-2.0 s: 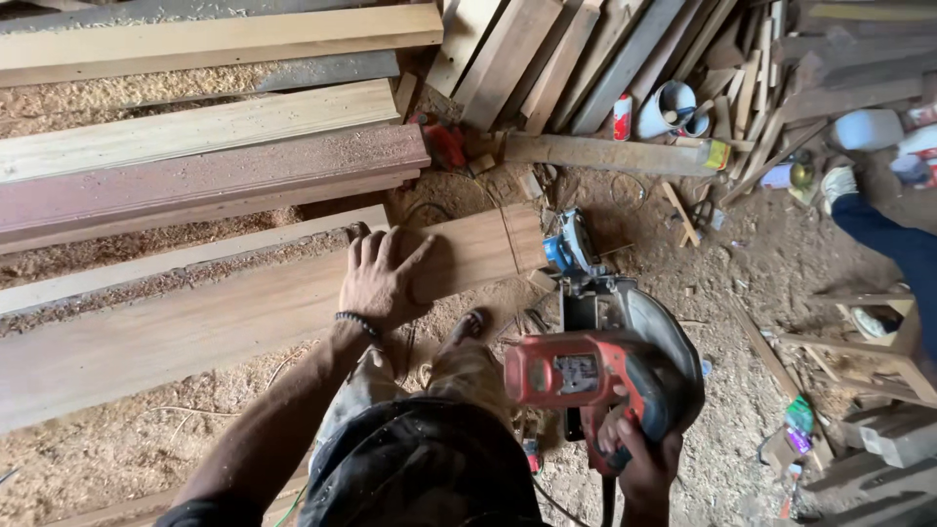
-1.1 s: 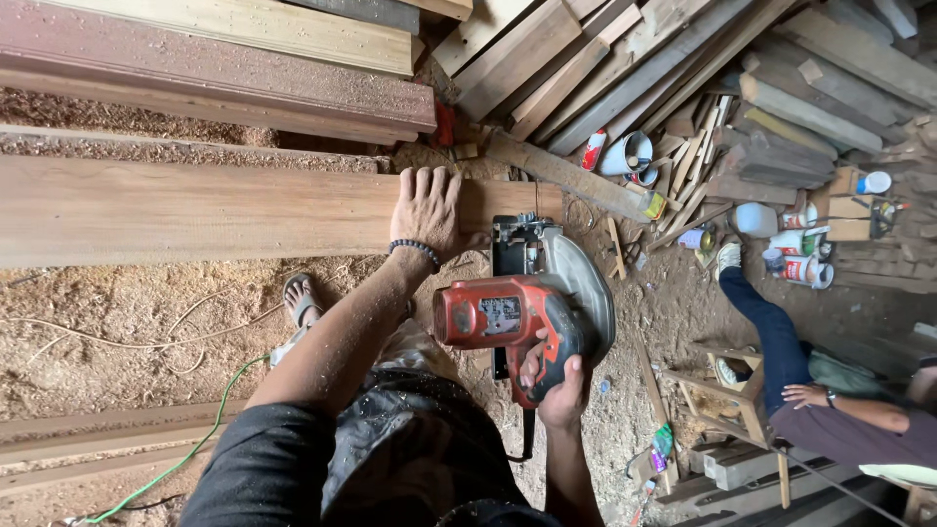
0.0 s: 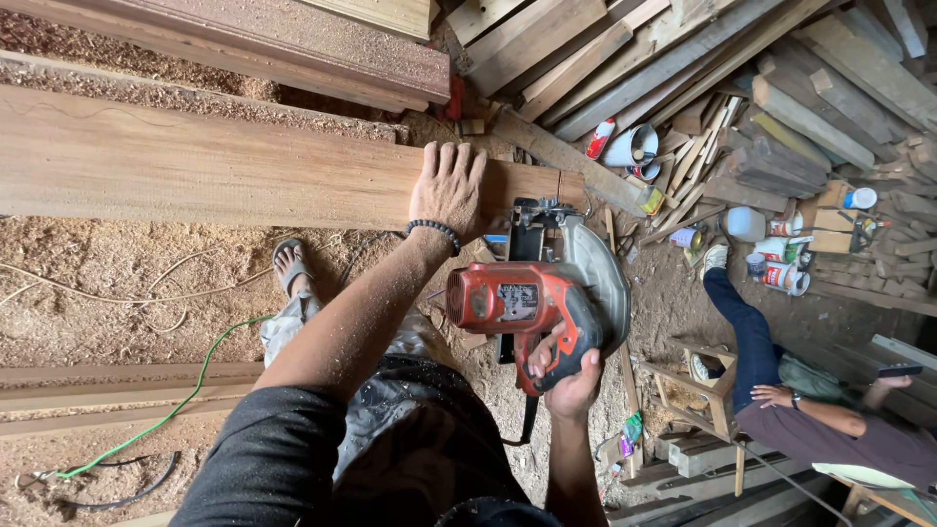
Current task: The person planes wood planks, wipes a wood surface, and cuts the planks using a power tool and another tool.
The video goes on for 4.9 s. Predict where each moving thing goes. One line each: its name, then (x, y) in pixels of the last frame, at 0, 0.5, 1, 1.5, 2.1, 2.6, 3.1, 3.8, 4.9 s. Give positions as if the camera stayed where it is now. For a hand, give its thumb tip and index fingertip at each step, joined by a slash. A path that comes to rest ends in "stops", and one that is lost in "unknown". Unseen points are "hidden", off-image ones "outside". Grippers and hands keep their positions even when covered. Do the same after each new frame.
red circular saw: (543, 302) (544, 301) (544, 299) (545, 294) (545, 288) (544, 281) (545, 274) (544, 265) (544, 243)
wide light-brown wooden plank: (281, 168) (280, 171) (277, 171) (276, 170) (272, 171) (271, 171) (268, 174) (265, 178) (259, 190)
left hand: (501, 228)/(480, 163) (500, 221)/(481, 164) (498, 220)/(481, 163) (507, 233)/(480, 165) (503, 225)/(478, 168) (501, 216)/(477, 171) (502, 212)/(477, 169) (509, 204)/(474, 166) (504, 188)/(476, 156)
right hand: (601, 360)/(554, 338) (601, 361)/(554, 338) (602, 359)/(554, 335) (603, 352)/(555, 330) (603, 344)/(556, 325) (604, 336)/(556, 317) (606, 329)/(559, 310) (606, 317)/(557, 300) (607, 293)/(560, 278)

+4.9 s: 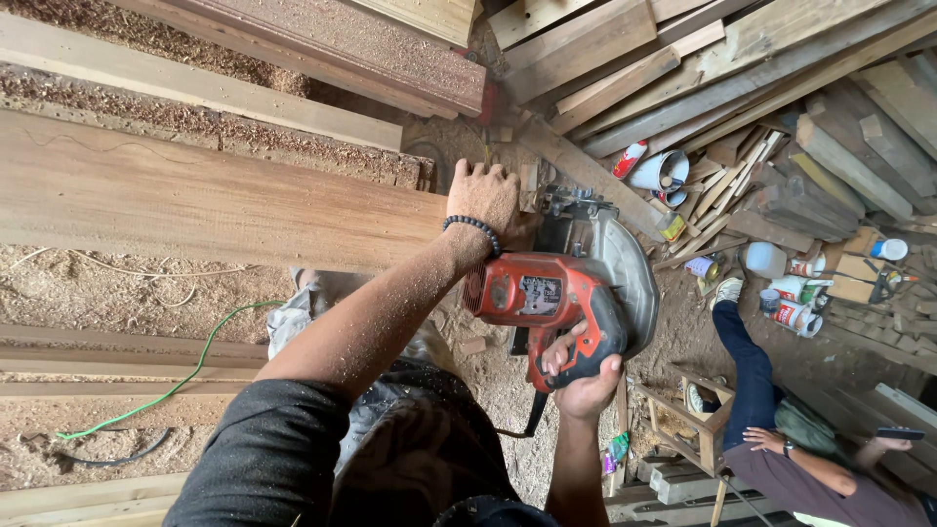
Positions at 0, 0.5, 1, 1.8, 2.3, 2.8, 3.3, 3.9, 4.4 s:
red circular saw: (565, 293) (566, 283) (573, 259) (571, 400) (577, 363) (503, 331) (493, 328) stops
wide light-brown wooden plank: (286, 214) (283, 216) (292, 211) (336, 226) (73, 84) (73, 84) hidden hidden hidden
red trim router with edge guide: hidden hidden hidden (426, 416) (426, 416) (426, 416) (426, 416) (434, 418) (477, 418)
left hand: (532, 237)/(508, 199) (541, 213)/(508, 201) (548, 185)/(510, 181) (584, 258)/(562, 228) (601, 314)/(600, 302) (472, 335)/(471, 330) (480, 353)/(480, 351) (436, 400)/(422, 377) (469, 394)/(467, 393)
right hand: (624, 366)/(577, 338) (625, 355)/(576, 321) (633, 321)/(573, 300) (591, 465)/(582, 440) (572, 355)/(567, 343) (483, 314)/(479, 319) (463, 353)/(461, 348) (425, 410)/(421, 408) (470, 433)/(461, 426)

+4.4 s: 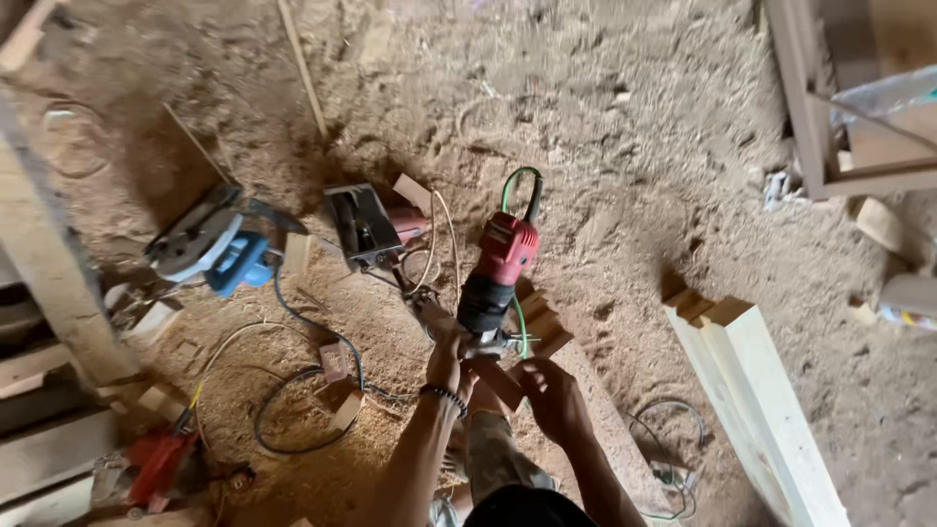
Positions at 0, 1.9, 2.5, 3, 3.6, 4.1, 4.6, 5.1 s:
red trim router with edge guide: (495, 278) outside outside outside outside outside outside outside
left hand: (468, 336)/(469, 335) outside outside outside outside outside outside outside
right hand: (515, 377)/(514, 374) outside outside outside outside outside outside outside

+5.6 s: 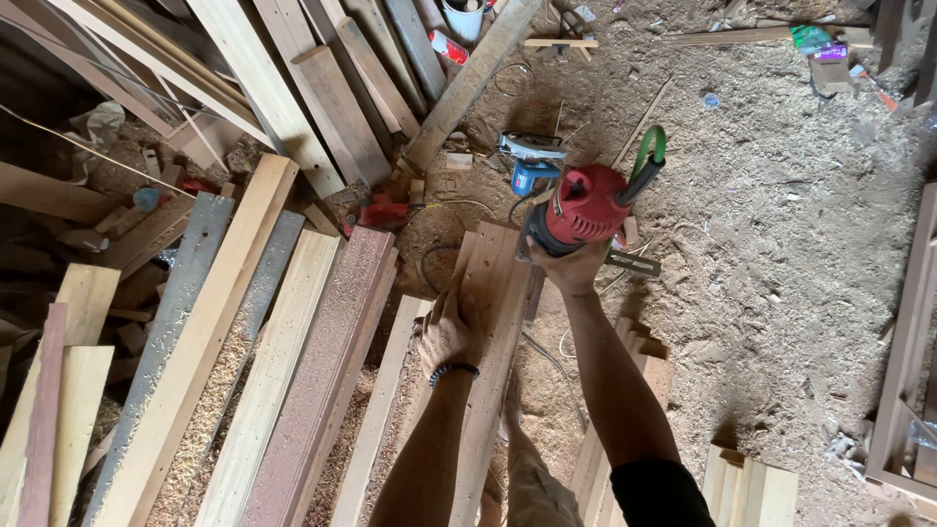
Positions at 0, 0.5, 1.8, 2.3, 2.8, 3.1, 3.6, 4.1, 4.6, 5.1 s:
wide light-brown wooden plank: (480, 366) (483, 367) (481, 379) (485, 364) (458, 421) (438, 481) (441, 499) (444, 489) (446, 486) (447, 499)
red trim router with edge guide: (580, 209) (572, 255) (557, 307) (592, 177) (529, 387) (512, 474) outside outside (509, 512) (531, 432)
left hand: (474, 303)/(461, 294) (477, 300)/(465, 288) (473, 295)/(464, 285) (476, 299)/(467, 290) (442, 366)/(432, 345) (426, 501)/(404, 470) (416, 496)/(409, 460) (419, 485)/(412, 458) (421, 493)/(412, 466) (417, 516)/(409, 484)
right hand: (530, 246)/(573, 214) (509, 283)/(550, 245) (593, 317)/(546, 295) (607, 222)/(559, 200) (547, 389)/(513, 370) (532, 501)/(491, 454) outside outside outside/(497, 515) (477, 466)/(522, 446)

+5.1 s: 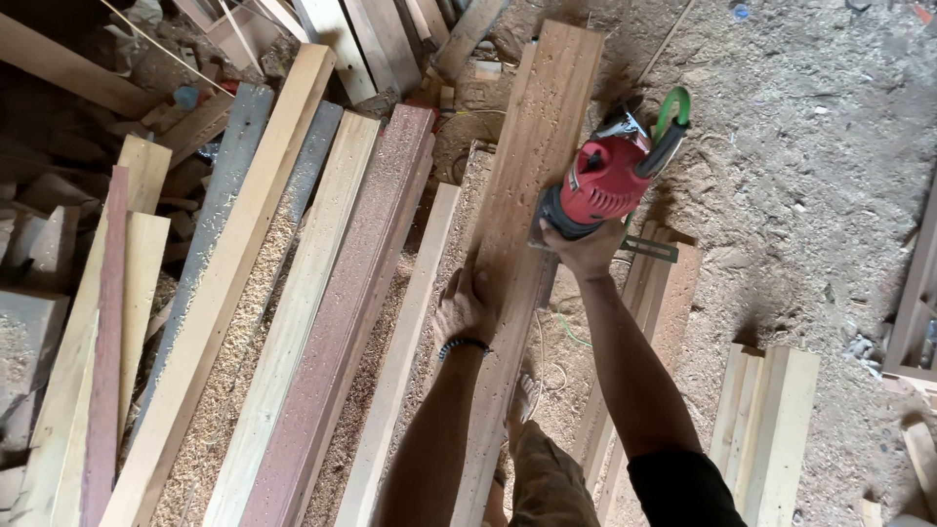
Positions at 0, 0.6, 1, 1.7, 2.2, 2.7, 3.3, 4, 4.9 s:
wide light-brown wooden plank: (512, 271) (510, 256) (512, 269) (507, 295) (512, 287) (508, 276) (514, 261) (489, 346) (461, 466)
red trim router with edge guide: (597, 186) (609, 120) (594, 200) (537, 432) (549, 362) (575, 265) (602, 152) (553, 356) outside
left hand: (486, 281)/(476, 264) (485, 281)/(473, 267) (486, 280)/(473, 265) (490, 269)/(481, 257) (490, 269)/(482, 259) (486, 277)/(477, 258) (485, 281)/(474, 268) (463, 381)/(443, 356) (439, 458)/(427, 433)
right hand: (544, 229)/(588, 201) (554, 164)/(609, 134) (545, 228)/(582, 194) (583, 435)/(534, 406) (588, 374)/(553, 353) (581, 285)/(567, 265) (547, 192)/(606, 162) (501, 387)/(550, 351) outside

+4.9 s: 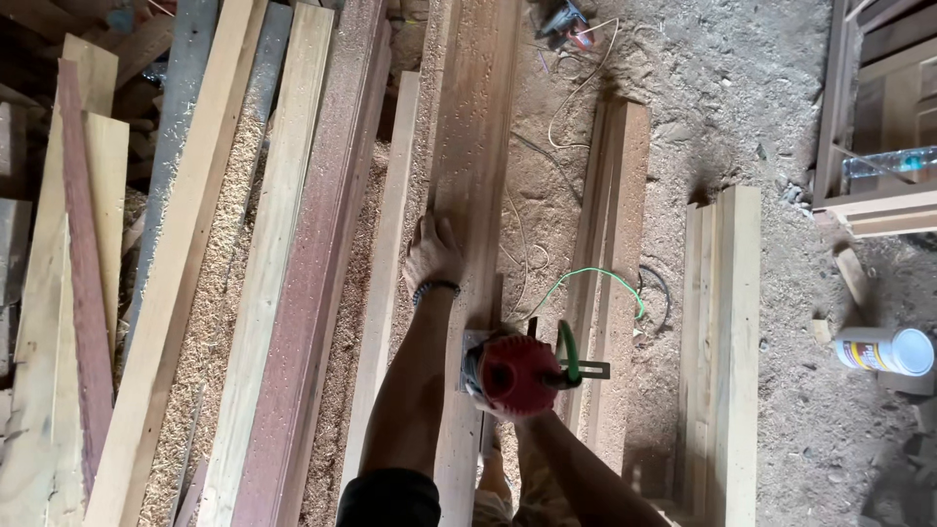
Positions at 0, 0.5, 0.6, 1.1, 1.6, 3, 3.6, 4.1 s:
wide light-brown wooden plank: (468, 234) (466, 229) (465, 224) (468, 213) (470, 191) (465, 245) (464, 212) (463, 200)
red trim router with edge guide: (514, 373) (517, 269) (517, 250) (530, 162) (536, 88) (509, 345) (516, 239) (522, 174)
right hand: (553, 338)/(509, 338) (544, 290)/(507, 284) (531, 295)/(504, 276) (485, 207)/(526, 173) (494, 138)/(541, 104) (548, 345)/(517, 309) (543, 235)/(510, 237) (475, 216)/(519, 172)

